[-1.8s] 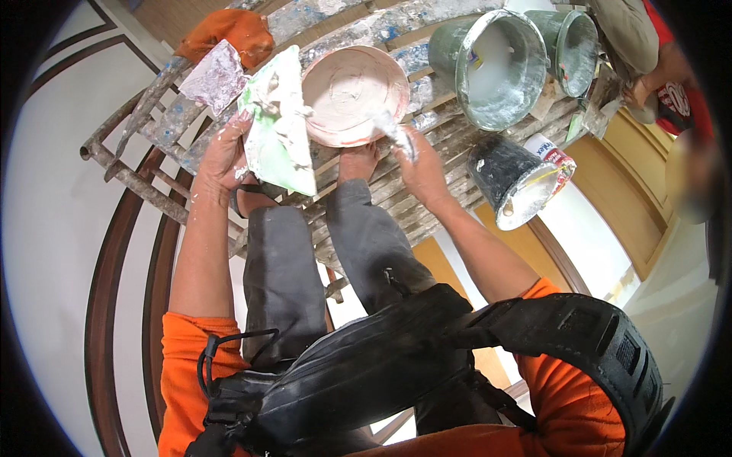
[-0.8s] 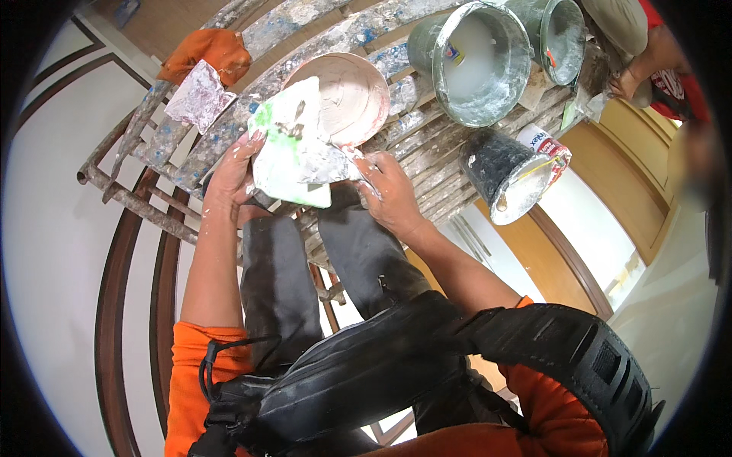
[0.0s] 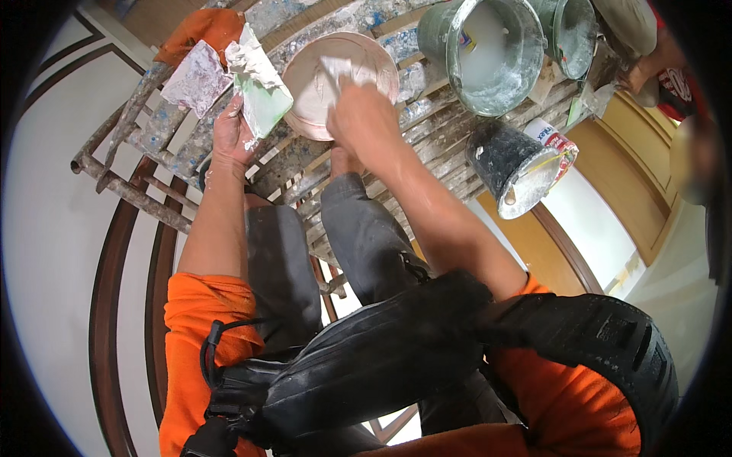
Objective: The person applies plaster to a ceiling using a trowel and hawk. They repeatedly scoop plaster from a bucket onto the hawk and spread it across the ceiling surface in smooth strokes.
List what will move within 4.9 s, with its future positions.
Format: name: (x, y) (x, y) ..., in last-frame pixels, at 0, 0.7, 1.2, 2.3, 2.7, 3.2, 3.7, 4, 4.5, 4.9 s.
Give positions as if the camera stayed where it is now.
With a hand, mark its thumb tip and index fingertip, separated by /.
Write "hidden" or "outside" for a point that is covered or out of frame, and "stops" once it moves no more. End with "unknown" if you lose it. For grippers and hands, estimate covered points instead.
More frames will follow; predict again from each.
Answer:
wide green plastic trowel: (258, 82) (254, 86) (262, 84) (280, 87) (272, 87) (287, 76) (272, 77) (267, 99) (300, 106) (279, 103)
plaster-covered putty knife: (341, 75) (316, 76) (342, 61) (365, 94) (332, 132) (372, 122) (324, 140) (357, 127) (360, 114) (367, 109)
left hand: (236, 94)/(252, 82) (236, 95)/(254, 83) (240, 95)/(256, 84) (249, 95)/(266, 87) (245, 98)/(261, 89) (253, 87)/(271, 78) (241, 89)/(256, 79) (235, 106)/(251, 96) (267, 100)/(278, 91) (243, 106)/(254, 94)
right hand: (334, 116)/(339, 101) (296, 107)/(303, 108) (346, 97)/(346, 85) (357, 134)/(372, 106) (338, 134)/(333, 138) (372, 141)/(370, 131) (335, 145)/(324, 150) (363, 162)/(363, 135) (381, 138)/(377, 109) (370, 137)/(374, 116)

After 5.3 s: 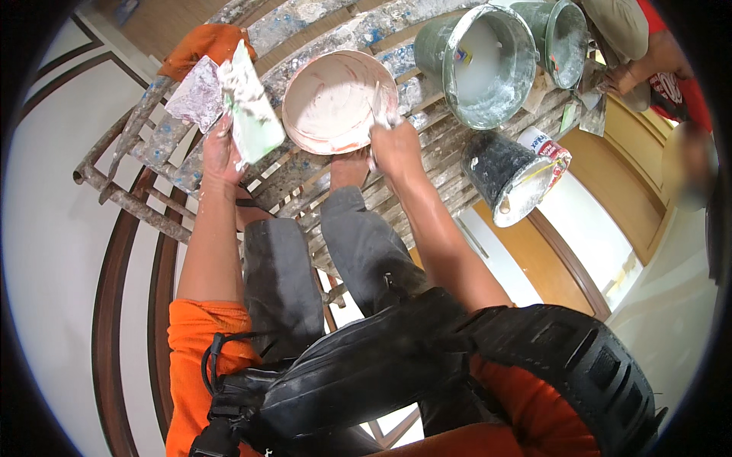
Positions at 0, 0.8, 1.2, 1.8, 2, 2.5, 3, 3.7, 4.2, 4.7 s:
wide green plastic trowel: (250, 109) (278, 87) (282, 91) (279, 86) (263, 88) (264, 89) (299, 119) (202, 180) (225, 192) (248, 160)
plaster-covered putty knife: (382, 110) (359, 110) (379, 112) (333, 90) (310, 123) (328, 144) (366, 140) (370, 103) (351, 79) (351, 79)
pink plaster bucket: (340, 102) (340, 102) (340, 102) (340, 102) (340, 102) (340, 102) (340, 102) (340, 102) (341, 97) (360, 46)
left hand: (230, 111)/(247, 98) (250, 93)/(268, 84) (250, 97)/(267, 88) (248, 97)/(263, 87) (239, 101)/(256, 89) (242, 99)/(258, 87) (267, 120)/(276, 111) (183, 189)/(193, 170) (201, 202)/(212, 181) (228, 189)/(231, 169)
right hand: (374, 128)/(373, 122) (365, 90)/(357, 92) (383, 100)/(372, 96) (311, 108)/(314, 108) (314, 143)/(323, 137) (328, 177)/(332, 164) (382, 172)/(372, 138) (379, 134)/(391, 112) (387, 113)/(400, 104) (380, 125)/(381, 114)

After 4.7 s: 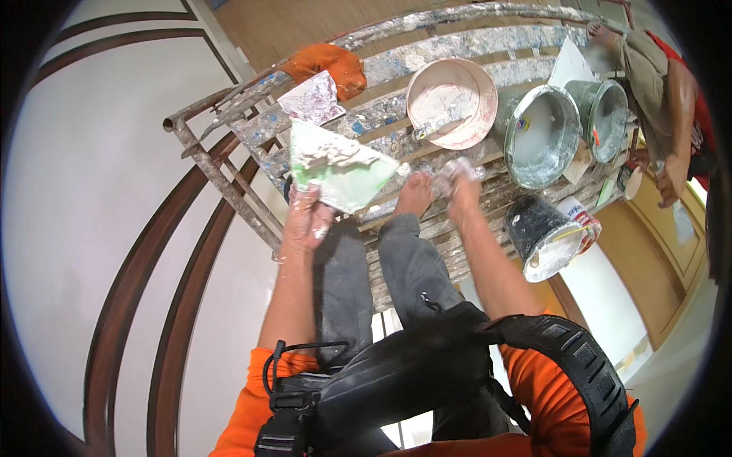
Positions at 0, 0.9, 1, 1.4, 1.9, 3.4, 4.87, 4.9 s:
wide green plastic trowel: (337, 167) (498, 131) (505, 126) (508, 171) (500, 183) (435, 223) hidden hidden
purple plaster-stained scraper: (311, 99) (311, 99) (311, 99) (313, 116) (346, 118) (223, 289) hidden hidden
left hand: (316, 184)/(320, 169) (347, 154)/(341, 144) (321, 133)/(312, 131) (307, 137)/(295, 130) (347, 132)/(340, 126) (235, 282)/(229, 271) unknown
right hand: (447, 168)/(448, 160) (508, 173)/(497, 142) (517, 174)/(501, 142) (525, 206)/(506, 173) (518, 211)/(506, 184) (468, 239)/(438, 200) unknown

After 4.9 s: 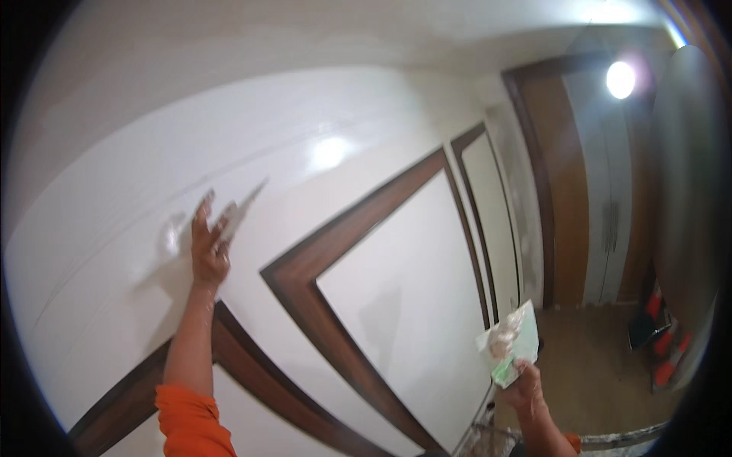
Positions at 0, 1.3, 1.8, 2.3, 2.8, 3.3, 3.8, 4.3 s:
purple plaster-stained scraper: (241, 210) (250, 206) (251, 206) (250, 202) (248, 203) (242, 207) (249, 197) (248, 196)
left hand: (225, 237)/(233, 210) (238, 234)/(239, 215) (238, 234)/(239, 215) (240, 228)/(239, 211) (240, 226)/(240, 208) (234, 228)/(233, 211) (239, 225)/(238, 208) (239, 223)/(238, 206)

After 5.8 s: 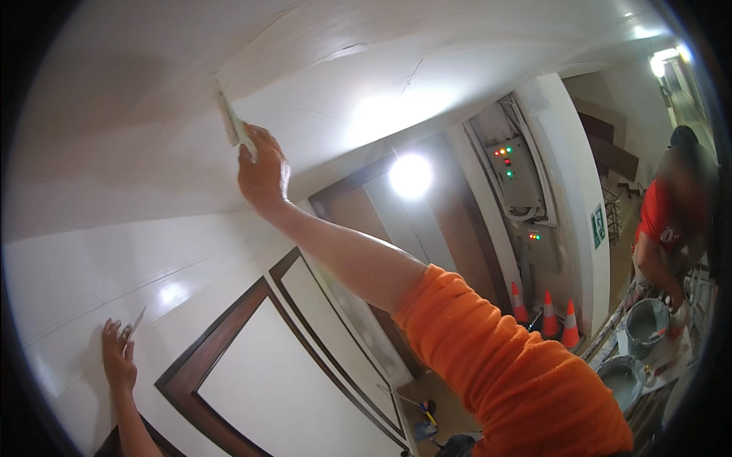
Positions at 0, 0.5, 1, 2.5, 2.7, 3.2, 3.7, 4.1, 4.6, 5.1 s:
wide green plastic trowel: (233, 117) (423, 9) (395, 22) (517, 11) (488, 9) (414, 51) (408, 43) (481, 18) (459, 53) (369, 39)
right hand: (252, 144)/(255, 118) (401, 47)/(415, 31) (392, 52)/(403, 40) (524, 10)/(523, 7) (485, 30)/(491, 17) (427, 76)/(428, 63) (414, 60)/(422, 47) (475, 45)/(480, 28) (463, 59)/(461, 57) (371, 71)/(381, 52)

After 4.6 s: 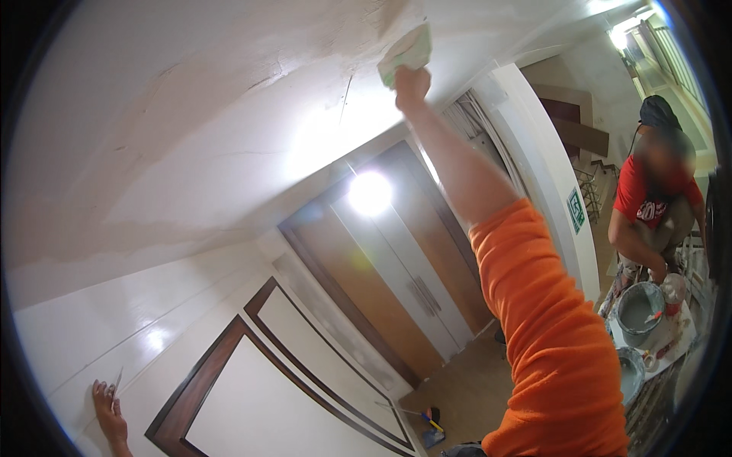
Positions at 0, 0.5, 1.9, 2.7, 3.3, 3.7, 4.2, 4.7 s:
wide green plastic trowel: (406, 55) (292, 57) (451, 26) (429, 9) (265, 94) outside (194, 102) (364, 24)
purple plaster-stained scraper: (117, 382) (114, 370) stops
right hand: (411, 61)/(409, 59) (297, 94)/(307, 71) (442, 37)/(447, 40) (422, 34)/(425, 36) (276, 116)/(291, 103) (432, 18)/(434, 19) (213, 137)/(214, 106) (350, 54)/(359, 51)

